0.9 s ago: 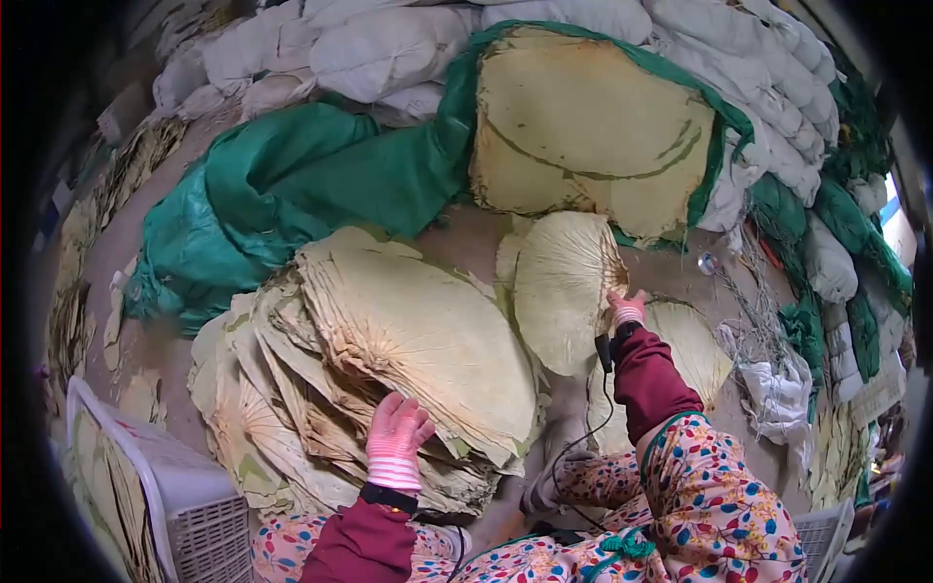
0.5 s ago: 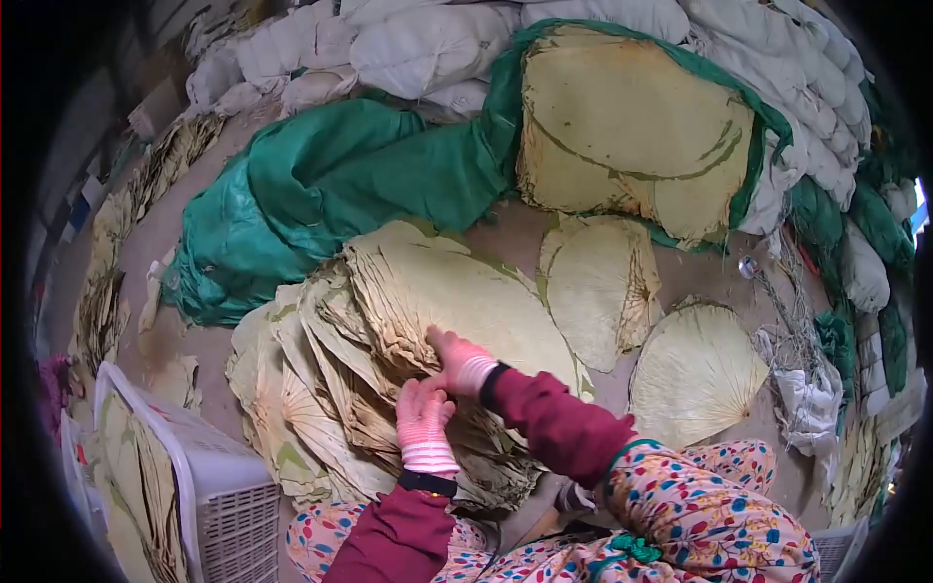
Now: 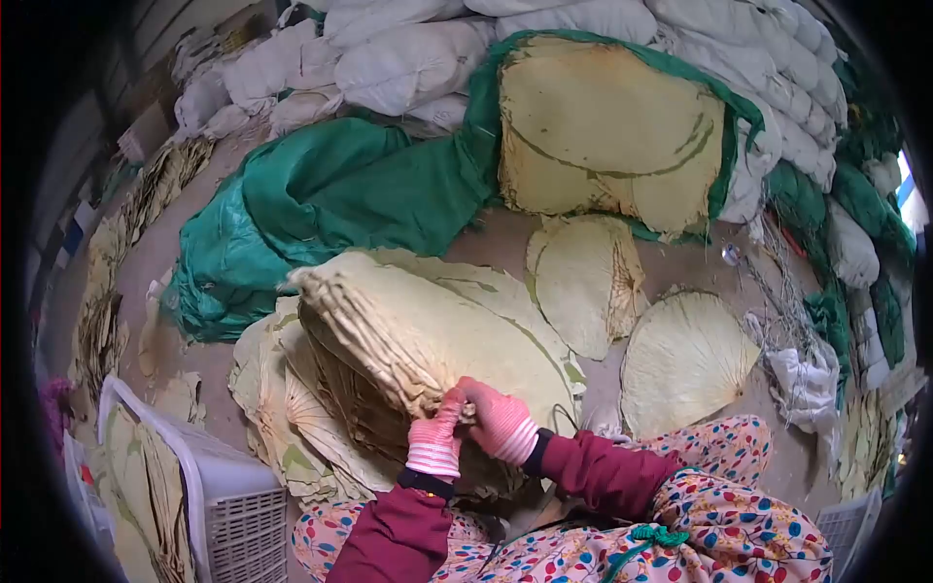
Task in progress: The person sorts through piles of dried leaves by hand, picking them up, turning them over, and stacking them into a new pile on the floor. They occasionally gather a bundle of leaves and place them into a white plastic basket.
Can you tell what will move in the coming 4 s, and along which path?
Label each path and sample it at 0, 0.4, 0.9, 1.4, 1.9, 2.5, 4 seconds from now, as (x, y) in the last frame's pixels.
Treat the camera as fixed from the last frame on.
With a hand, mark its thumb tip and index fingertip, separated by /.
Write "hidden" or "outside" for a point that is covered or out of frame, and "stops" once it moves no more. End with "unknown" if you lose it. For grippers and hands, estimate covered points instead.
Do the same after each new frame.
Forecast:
bundle of dried leaves: (401, 332) (412, 349) (490, 277) (446, 354) (431, 356) (486, 377) (474, 369)
fan-shaped dried leaf with pointed tip: hidden hidden hidden (472, 343) (486, 350) (646, 328) (541, 190)
left hand: (444, 392)/(447, 391) (430, 419)/(429, 403) (406, 426)/(383, 398) (444, 428)/(449, 440) (465, 425)/(453, 426) (456, 417)/(441, 417) (457, 418)/(448, 422)
right hand: (469, 420)/(464, 383) (461, 435)/(461, 383) (518, 396)/(517, 357) (464, 459)/(473, 411) (493, 425)/(494, 417) (710, 334)/(715, 330) (588, 248)/(593, 249)

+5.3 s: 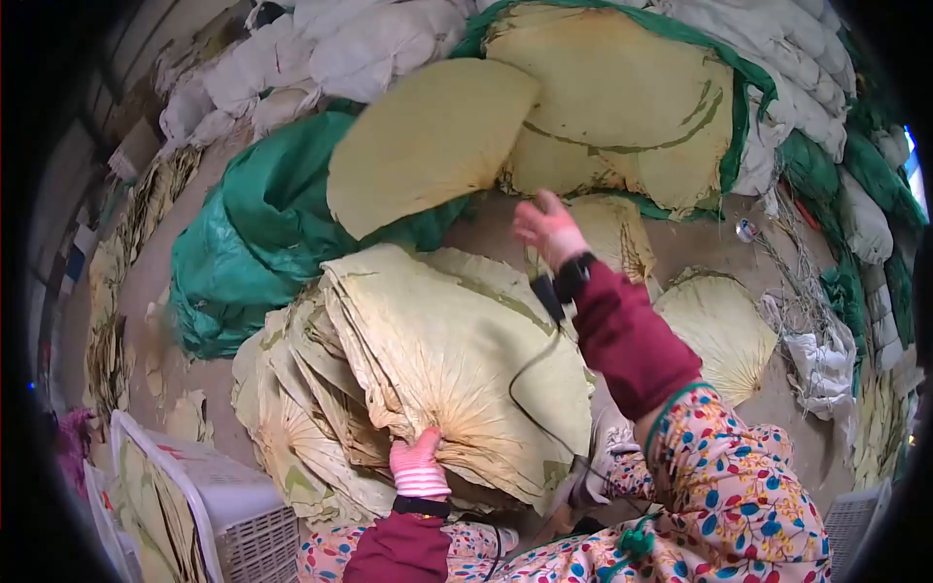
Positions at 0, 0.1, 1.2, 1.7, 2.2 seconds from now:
bundle of dried leaves: (445, 372) (430, 360) (420, 367) (426, 370) (481, 383)
broad fan-shaped dried leaf: (466, 364) (451, 348) (504, 350) (499, 369) (637, 321)
left hand: (436, 429)/(418, 418) (436, 426)/(418, 414) (457, 433)/(446, 425) (453, 434)/(448, 435) (452, 425)/(441, 420)
right hand: (520, 212)/(529, 198) (472, 373)/(474, 327) (505, 432)/(498, 420) (480, 453)/(478, 437) (711, 357)/(718, 353)

